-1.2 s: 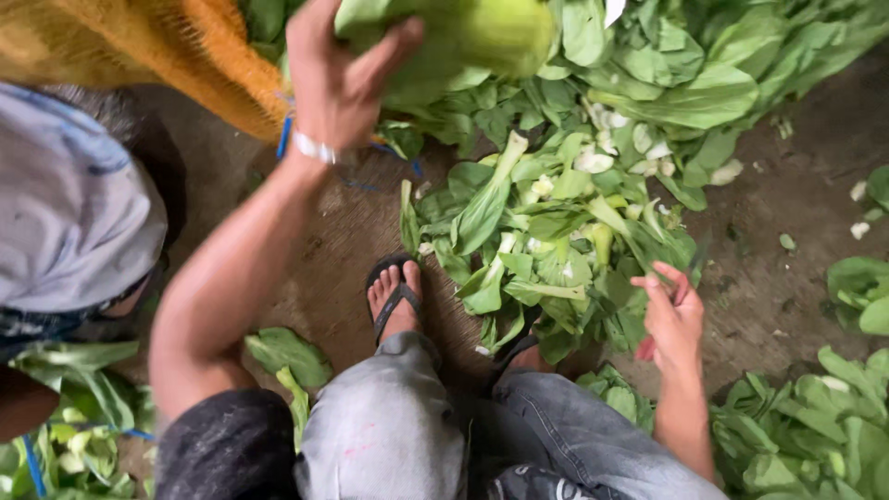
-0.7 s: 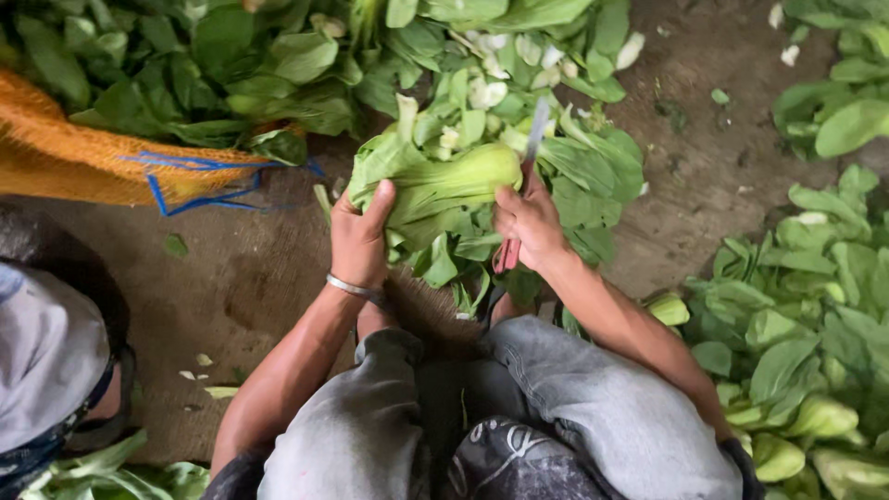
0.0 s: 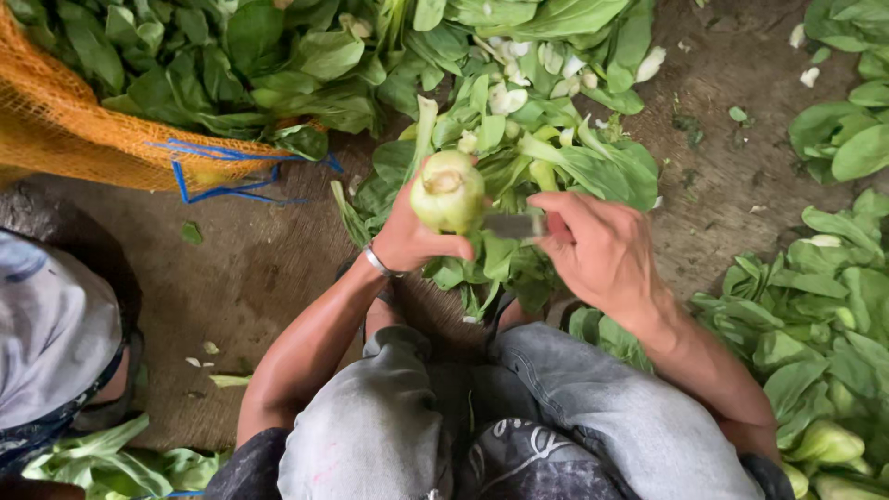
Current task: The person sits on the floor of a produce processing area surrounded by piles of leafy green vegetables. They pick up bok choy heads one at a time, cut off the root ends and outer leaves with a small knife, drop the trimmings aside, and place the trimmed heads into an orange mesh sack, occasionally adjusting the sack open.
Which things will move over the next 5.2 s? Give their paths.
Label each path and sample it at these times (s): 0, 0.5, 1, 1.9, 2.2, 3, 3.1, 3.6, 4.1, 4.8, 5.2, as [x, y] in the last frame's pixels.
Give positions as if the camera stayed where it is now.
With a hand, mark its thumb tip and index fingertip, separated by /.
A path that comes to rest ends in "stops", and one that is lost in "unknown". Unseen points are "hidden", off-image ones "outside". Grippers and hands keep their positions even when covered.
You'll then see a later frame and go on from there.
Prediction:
small red-handled knife: [536, 225] [504, 249] [495, 268] [589, 198] [540, 248] [573, 190] [582, 195] [843, 176] [659, 227] [646, 200] [644, 207]
large bok choy head: [449, 197] [475, 218] [475, 238] [492, 269] [496, 247] [503, 264] [519, 252] [869, 112] hidden hidden hidden
left hand: [477, 260]/[467, 165] [488, 256]/[499, 201] [484, 273]/[496, 225] [493, 328]/[514, 243] [503, 297]/[486, 191] [480, 290]/[500, 227] [491, 296]/[503, 244] [486, 272]/[491, 246] [344, 119]/[316, 77] [334, 81]/[335, 17] [265, 60]/[258, 20]
right hand: [525, 238]/[539, 198] [501, 260]/[530, 233] [496, 280]/[525, 252] [580, 208]/[599, 194] [513, 290]/[544, 217] [540, 221]/[530, 197] [550, 210]/[545, 205] outside [664, 173]/[662, 137] [638, 160]/[636, 149] [639, 159]/[636, 147]

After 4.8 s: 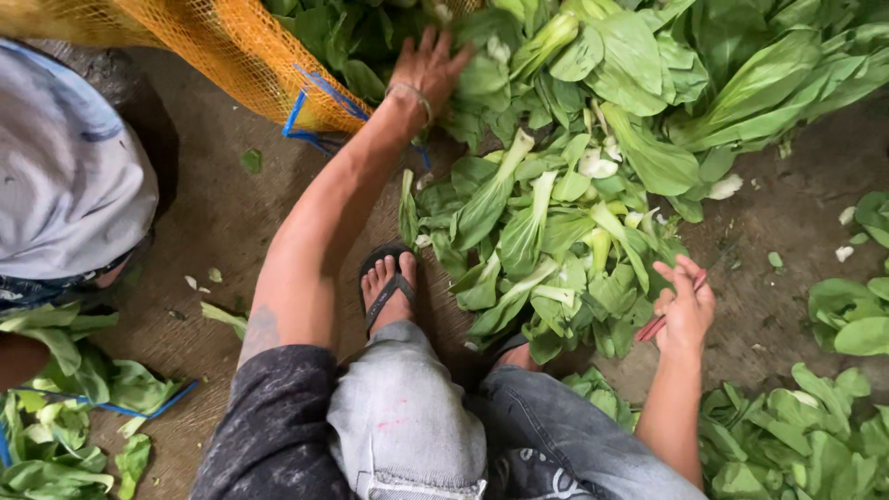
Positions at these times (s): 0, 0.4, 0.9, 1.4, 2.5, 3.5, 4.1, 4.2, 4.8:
small red-handled knife: [674, 306] [671, 311] [603, 207] [674, 256] [631, 291] [582, 318] [594, 313] [571, 308] outside
small bok choy head: hidden [477, 71] [619, 276] [612, 294] [570, 270] [555, 304] [557, 310] [552, 320] hidden
left hand: [448, 88]/[476, 37] [415, 50]/[432, 17] [533, 217]/[546, 211] [514, 334]/[545, 335] [578, 294]/[592, 262] [552, 330]/[568, 299] [547, 334]/[545, 293] [544, 346]/[534, 302] [511, 263]/[495, 235]
right hand: [680, 268]/[681, 257] [683, 267]/[684, 256] [633, 244]/[597, 220] [643, 300]/[609, 247] [611, 304]/[627, 272] [580, 331]/[601, 299] [565, 339]/[584, 293] [547, 332]/[568, 303] outside

